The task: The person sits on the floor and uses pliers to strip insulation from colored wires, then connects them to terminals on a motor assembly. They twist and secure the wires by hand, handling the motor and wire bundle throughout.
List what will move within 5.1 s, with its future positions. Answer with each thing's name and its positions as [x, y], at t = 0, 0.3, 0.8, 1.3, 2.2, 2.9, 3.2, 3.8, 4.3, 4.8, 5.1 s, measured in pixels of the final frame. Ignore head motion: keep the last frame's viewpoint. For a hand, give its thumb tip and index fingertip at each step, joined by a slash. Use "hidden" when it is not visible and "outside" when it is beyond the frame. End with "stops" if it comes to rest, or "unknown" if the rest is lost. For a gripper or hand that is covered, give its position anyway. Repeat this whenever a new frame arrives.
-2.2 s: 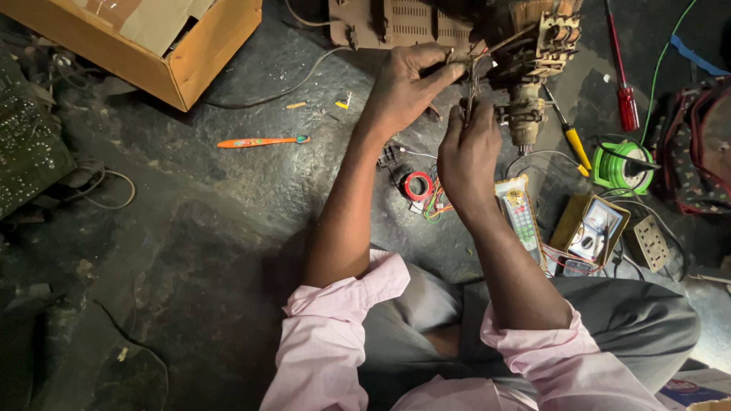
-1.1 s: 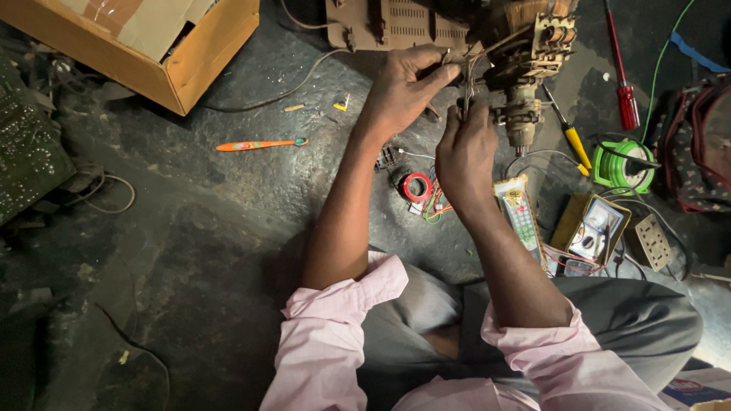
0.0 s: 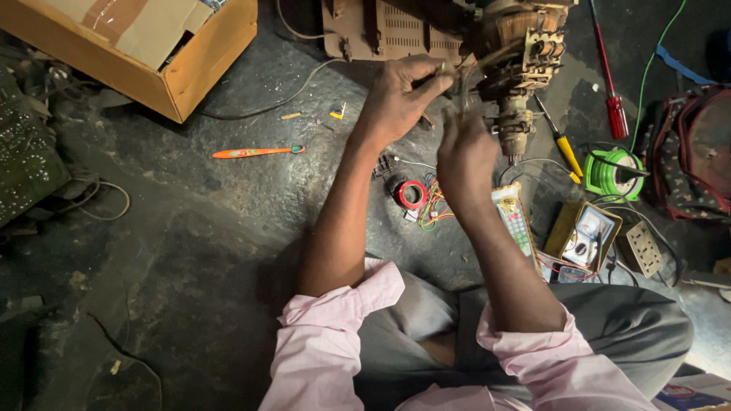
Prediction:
metal wire stripper pliers with blue-orange handles: [463, 103] [441, 133] [539, 188] [553, 167] [554, 151] [520, 131] [508, 104] [510, 96] [508, 96] [512, 104] [511, 145]
dusty plastic connector with short wires: [448, 70] [421, 68] [433, 92] [489, 119] [562, 122] stops
left hand: [451, 79]/[452, 70] [432, 74]/[434, 70] [444, 102]/[442, 90] [494, 126]/[459, 106] [479, 62]/[489, 55] [487, 48]/[493, 51] [488, 47]/[494, 50] [490, 46]/[497, 48] stops
right hand: [447, 112]/[455, 119] [433, 150]/[444, 163] [530, 188]/[525, 188] [526, 173]/[533, 172] [535, 160]/[542, 152] [512, 142]/[516, 133] [503, 116]/[507, 110] [502, 108]/[507, 100] [502, 106]/[506, 94] [504, 116]/[507, 121] [504, 140]/[496, 143]

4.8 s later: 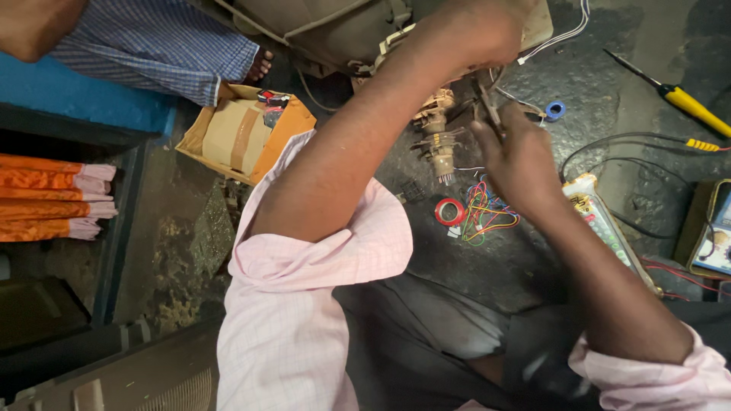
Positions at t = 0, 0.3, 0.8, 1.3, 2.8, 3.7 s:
metal wire stripper pliers with blue-orange handles: [489, 110] [524, 144] [510, 128] [511, 114] [498, 86] [495, 84]
left hand: [491, 46]/[504, 41] [492, 43]/[505, 38] [487, 32]/[498, 27] [481, 21]/[492, 15] [494, 20]/[506, 11] [498, 18]/[509, 6]
right hand: [478, 126]/[496, 125] [510, 142]/[506, 146] [500, 148]/[513, 138] [505, 134]/[517, 127] [488, 105]/[495, 86] [484, 99]/[492, 87]

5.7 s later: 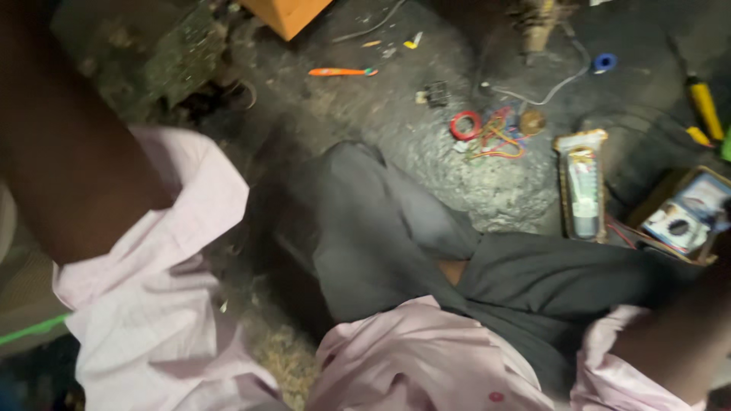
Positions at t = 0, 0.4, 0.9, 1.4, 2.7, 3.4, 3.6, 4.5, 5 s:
metal wire stripper pliers with blue-orange handles: hidden [693, 183] [671, 164] [652, 159] outside outside outside outside [631, 174]

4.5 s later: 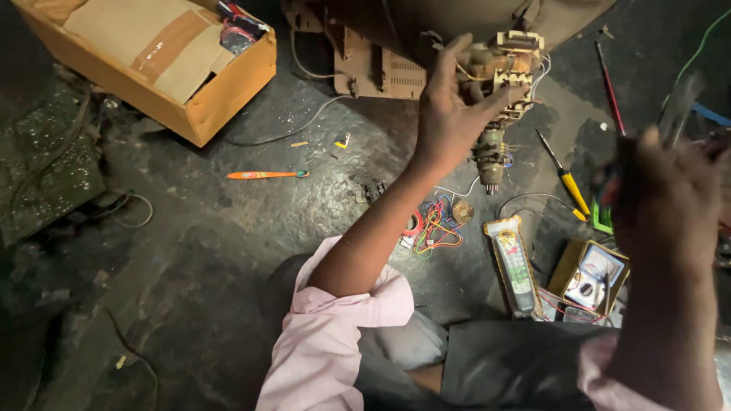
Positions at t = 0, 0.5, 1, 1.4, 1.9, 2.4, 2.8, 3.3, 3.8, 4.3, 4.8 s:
metal wire stripper pliers with blue-orange handles: [668, 126] [540, 246] [545, 237] [563, 241] [585, 168] [527, 86] [524, 88] [528, 87] [526, 89] [535, 89] [536, 84]
left hand: [514, 89]/[473, 37] [463, 115]/[455, 84] [470, 116]/[461, 90] [478, 109]/[472, 99] [486, 100]/[487, 84] [496, 96]/[495, 80] [494, 100]/[493, 81] [497, 97]/[493, 78] [510, 105]/[504, 83] [524, 104]/[513, 88] [522, 99]/[513, 82]
right hand: [647, 144]/[627, 161] [536, 250]/[537, 249] [533, 243]/[529, 239] [547, 258]/[551, 254] [583, 187]/[587, 159] [571, 112]/[553, 80] [564, 106]/[552, 89] [561, 97]/[559, 89] [549, 103]/[549, 87] [573, 98]/[573, 81] [576, 100]/[568, 82]

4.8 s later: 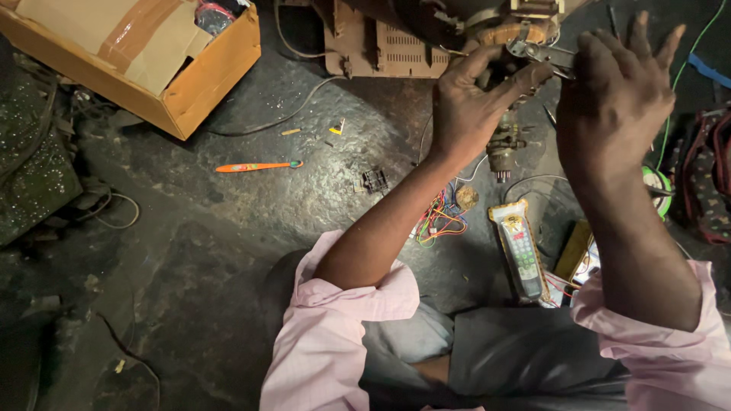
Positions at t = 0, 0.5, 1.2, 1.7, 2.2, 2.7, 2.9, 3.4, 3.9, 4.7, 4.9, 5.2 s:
metal wire stripper pliers with blue-orange handles: [548, 57] [556, 58] [544, 65] [673, 119] [574, 178] [554, 169] [543, 169] [533, 98] [534, 88] [524, 82] [523, 83] [526, 89]
left hand: [534, 75]/[524, 55] [540, 77]/[525, 61] [525, 75]/[516, 66] [529, 84]/[508, 51] [530, 84]/[525, 35] [529, 48]/[531, 45] [516, 51]/[518, 47] [527, 64]/[536, 55] [533, 63]/[538, 51] [533, 59]/[532, 49] [538, 77]/[535, 54] [540, 102]/[535, 58]
right hand: [593, 74]/[585, 54] [604, 72]/[592, 50] [580, 62]/[581, 59] [672, 122]/[649, 135] [543, 188]/[549, 184] [535, 182]/[546, 174] [528, 179]/[540, 171] [524, 127]/[553, 97] [520, 110]/[553, 84] [514, 108]/[531, 102] [511, 107]/[526, 104] [516, 113]/[529, 107]

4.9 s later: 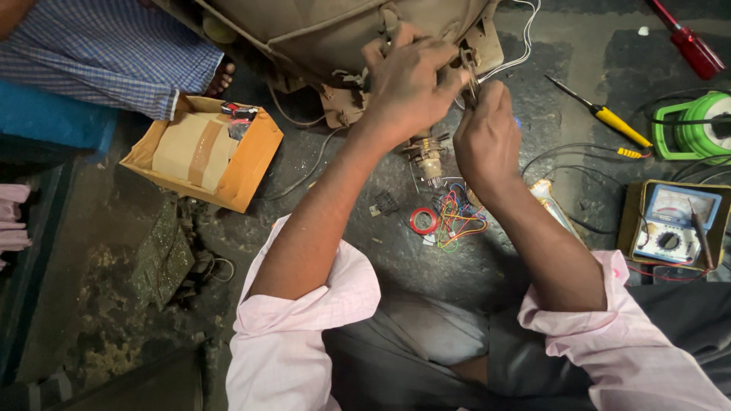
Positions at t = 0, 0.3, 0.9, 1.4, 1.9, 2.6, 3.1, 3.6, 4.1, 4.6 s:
metal wire stripper pliers with blue-orange handles: [472, 80] [472, 85] [522, 115] [519, 121] [462, 122] [453, 114] [451, 116] [451, 114] [463, 122] [458, 127]
left hand: [464, 76]/[455, 58] [474, 96]/[454, 63] [456, 84]/[450, 44] [436, 89]/[448, 74] [434, 96]/[432, 95] [430, 87]/[428, 82] [430, 91]/[427, 79] [433, 97]/[428, 92] [455, 117]/[433, 92] [454, 117]/[432, 95]
right hand: [471, 103]/[482, 96] [474, 108]/[482, 99] [513, 100]/[501, 114] [491, 144]/[501, 144] [470, 149]/[474, 113] [458, 143]/[466, 107] [459, 138]/[464, 118] [457, 139]/[460, 124] [459, 129]/[471, 123] [453, 133]/[457, 136]

